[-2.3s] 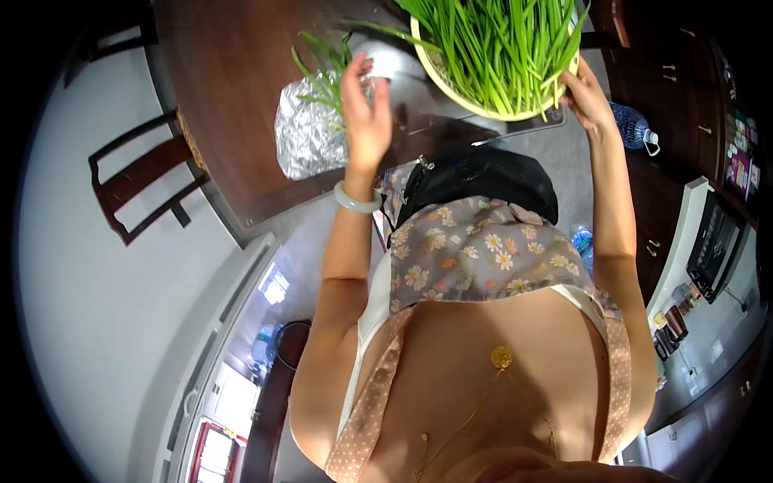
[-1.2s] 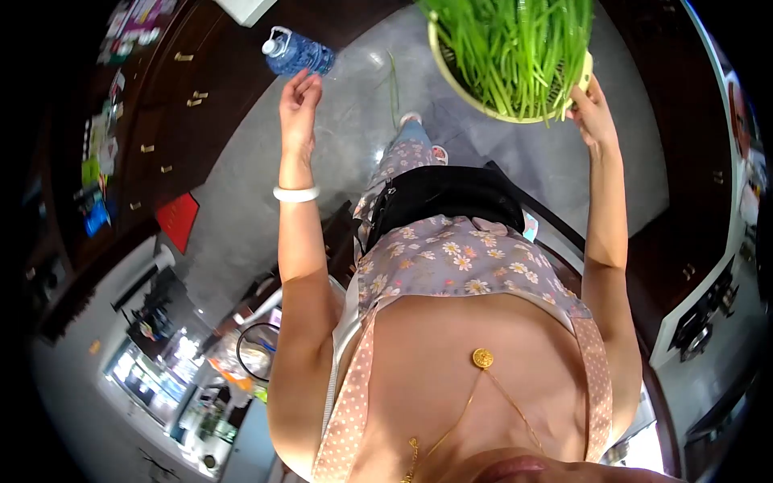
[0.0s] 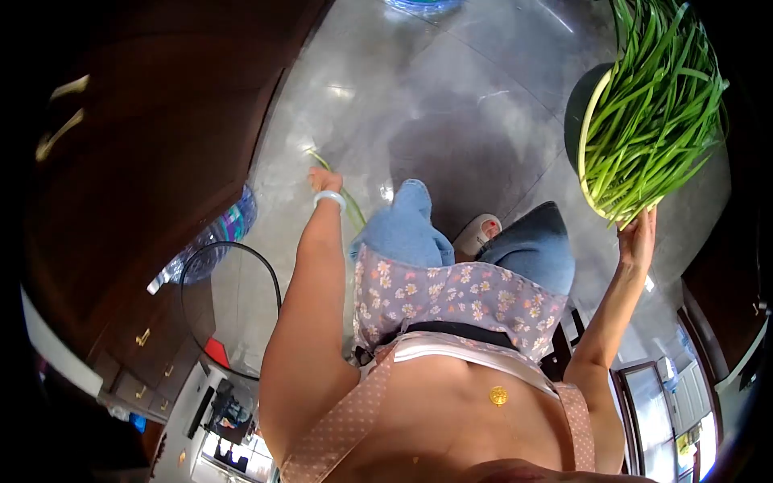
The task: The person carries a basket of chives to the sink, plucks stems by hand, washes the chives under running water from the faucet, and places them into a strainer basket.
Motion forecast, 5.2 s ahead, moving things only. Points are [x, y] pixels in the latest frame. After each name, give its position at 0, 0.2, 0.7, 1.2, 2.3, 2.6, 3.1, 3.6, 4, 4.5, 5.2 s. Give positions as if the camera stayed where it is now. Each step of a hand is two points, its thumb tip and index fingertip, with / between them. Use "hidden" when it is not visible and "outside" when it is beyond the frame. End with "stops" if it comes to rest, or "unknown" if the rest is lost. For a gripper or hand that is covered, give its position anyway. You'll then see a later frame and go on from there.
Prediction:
yellow plastic basket: [640, 142] [640, 146] [711, 235] hidden hidden hidden hidden hidden hidden hidden hidden
bunch of chives: [652, 109] [656, 115] [740, 160] hidden hidden hidden hidden hidden hidden hidden hidden
single chive stalk: [338, 184] [333, 186] [295, 191] hidden hidden hidden hidden hidden hidden hidden hidden
left hand: [334, 171]/[317, 169] [334, 177]/[321, 176] [290, 184]/[288, 166] unknown
right hand: [643, 200]/[644, 185] [639, 202]/[642, 187] [699, 321]/[710, 294] unknown

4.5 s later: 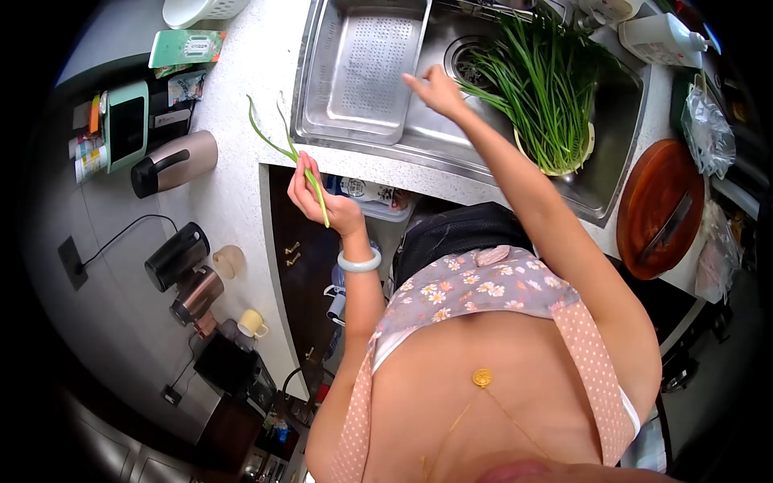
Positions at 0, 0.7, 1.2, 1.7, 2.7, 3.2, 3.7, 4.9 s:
bunch of chives: [541, 94] [541, 94] [541, 94] [544, 97] [564, 99] [536, 106] [438, 67] [443, 74]
single chive stalk: [297, 157] [306, 130] [424, 95] [437, 81] [437, 81] [437, 81] hidden hidden
rectangular steel strainer basket: [362, 66] [418, 71] [441, 74] stops
left hand: [307, 180]/[302, 160] [298, 162]/[305, 135] [430, 122]/[427, 107] [511, 134]/[507, 123] [589, 144]/[571, 132] [539, 150]/[523, 113] [434, 99]/[429, 88] [416, 95]/[410, 82]
right hand: [408, 80]/[428, 80] [466, 92]/[474, 96] [519, 104]/[519, 110] [545, 139]/[593, 123] [581, 146]/[577, 130] [530, 152]/[538, 120] [430, 106]/[467, 83] [477, 91]/[481, 85]

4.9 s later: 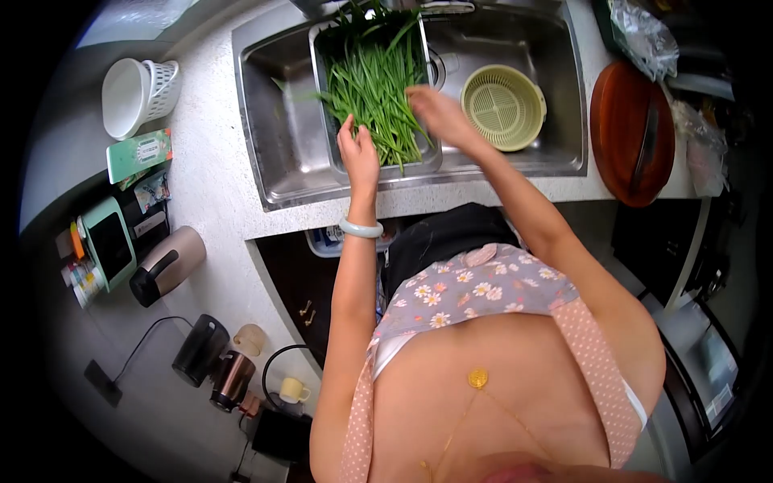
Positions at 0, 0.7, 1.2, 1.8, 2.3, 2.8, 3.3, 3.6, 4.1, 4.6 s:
bunch of chives: [374, 92] [374, 92] [374, 92] [374, 92] [374, 92] [377, 98] [372, 101] [369, 107] stops
left hand: [360, 127]/[351, 116] [304, 93]/[303, 82] [303, 86]/[308, 73] [327, 89]/[329, 82] [332, 98]/[337, 87] [349, 111]/[333, 105] [362, 141]/[340, 131] [347, 150]/[339, 143] [273, 128]/[267, 114] [353, 120]/[351, 125]
right hand: [413, 100]/[415, 93] outside outside outside outside [386, 101]/[417, 78] [394, 118]/[413, 107] [399, 126]/[411, 100] [375, 112]/[376, 117] [362, 116]/[369, 124]

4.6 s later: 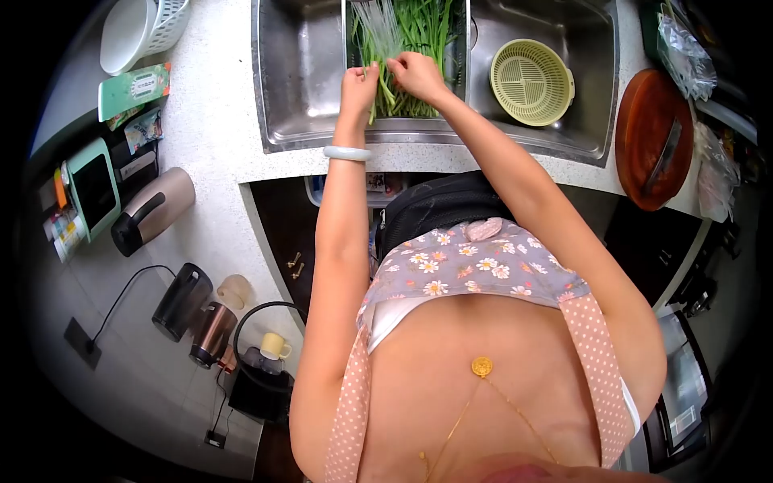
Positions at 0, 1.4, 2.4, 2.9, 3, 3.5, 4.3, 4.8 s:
bunch of chives: [405, 46] [399, 49] [408, 54] [400, 48] [398, 46] [402, 50] [391, 48] [361, 55]
left hand: [379, 64]/[374, 69] [377, 76]/[365, 70] [384, 85]/[371, 67] [382, 57]/[386, 58] [385, 57]/[380, 53] [381, 51]/[390, 61] [421, 81]/[424, 71] [410, 71]/[405, 65]
right hand: [389, 61]/[395, 71] [407, 65]/[422, 65] [428, 89]/[442, 63] [406, 51]/[403, 61] [402, 48]/[408, 62] [412, 53]/[412, 67] [440, 83]/[423, 64] [413, 59]/[397, 47]

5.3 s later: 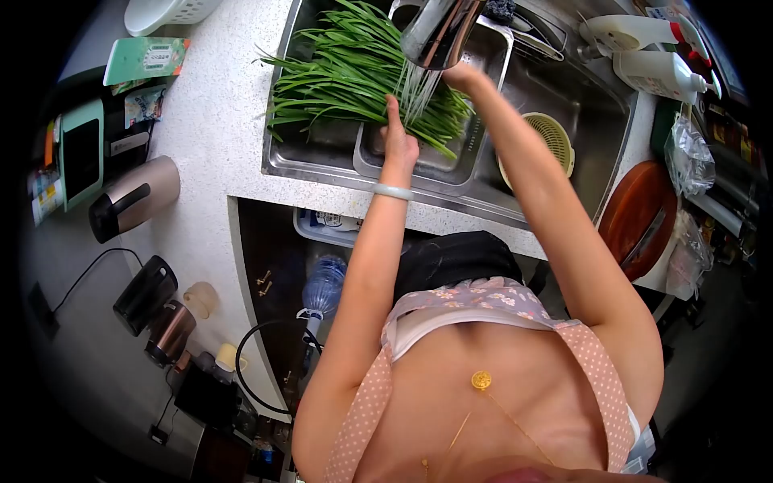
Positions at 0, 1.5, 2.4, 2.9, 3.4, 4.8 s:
bunch of chives: [362, 85] [368, 86] [359, 94] [354, 92] [354, 96] [365, 106]
left hand: [388, 99]/[398, 95] [400, 107]/[407, 99] [385, 105]/[414, 90] [372, 108]/[407, 91] [375, 113]/[401, 96] [403, 122]/[403, 108]
right hand: [407, 64]/[404, 58] [425, 90]/[419, 80] [423, 93]/[425, 71] [402, 81]/[404, 77] [392, 91]/[410, 84] [427, 99]/[411, 72]

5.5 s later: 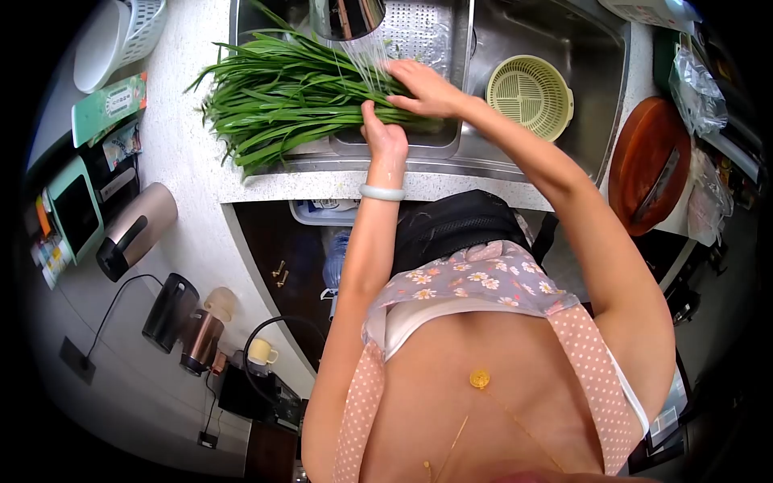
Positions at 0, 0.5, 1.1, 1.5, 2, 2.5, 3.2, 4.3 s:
bunch of chives: [314, 97] [319, 94] [315, 97] [316, 100] [309, 113] stops
single chive stalk: hidden hidden [404, 52] [425, 14] [471, 34] [542, 79] [368, 120] hidden
chive leaf scrap: hidden hidden hidden hidden [544, 99] [641, 132] [639, 163] hidden
left hand: [367, 98]/[374, 88] [372, 96]/[375, 94] [375, 98]/[369, 94] [381, 107]/[389, 103] [439, 27]/[465, 23] [577, 106]/[577, 99] [372, 123]/[379, 118] [384, 91]/[384, 87]
right hand: [390, 95]/[384, 65] [383, 52]/[373, 40] [395, 44]/[396, 43] outside [536, 39]/[526, 57] [666, 147]/[657, 132] [668, 155]/[648, 155] [422, 79]/[419, 67]

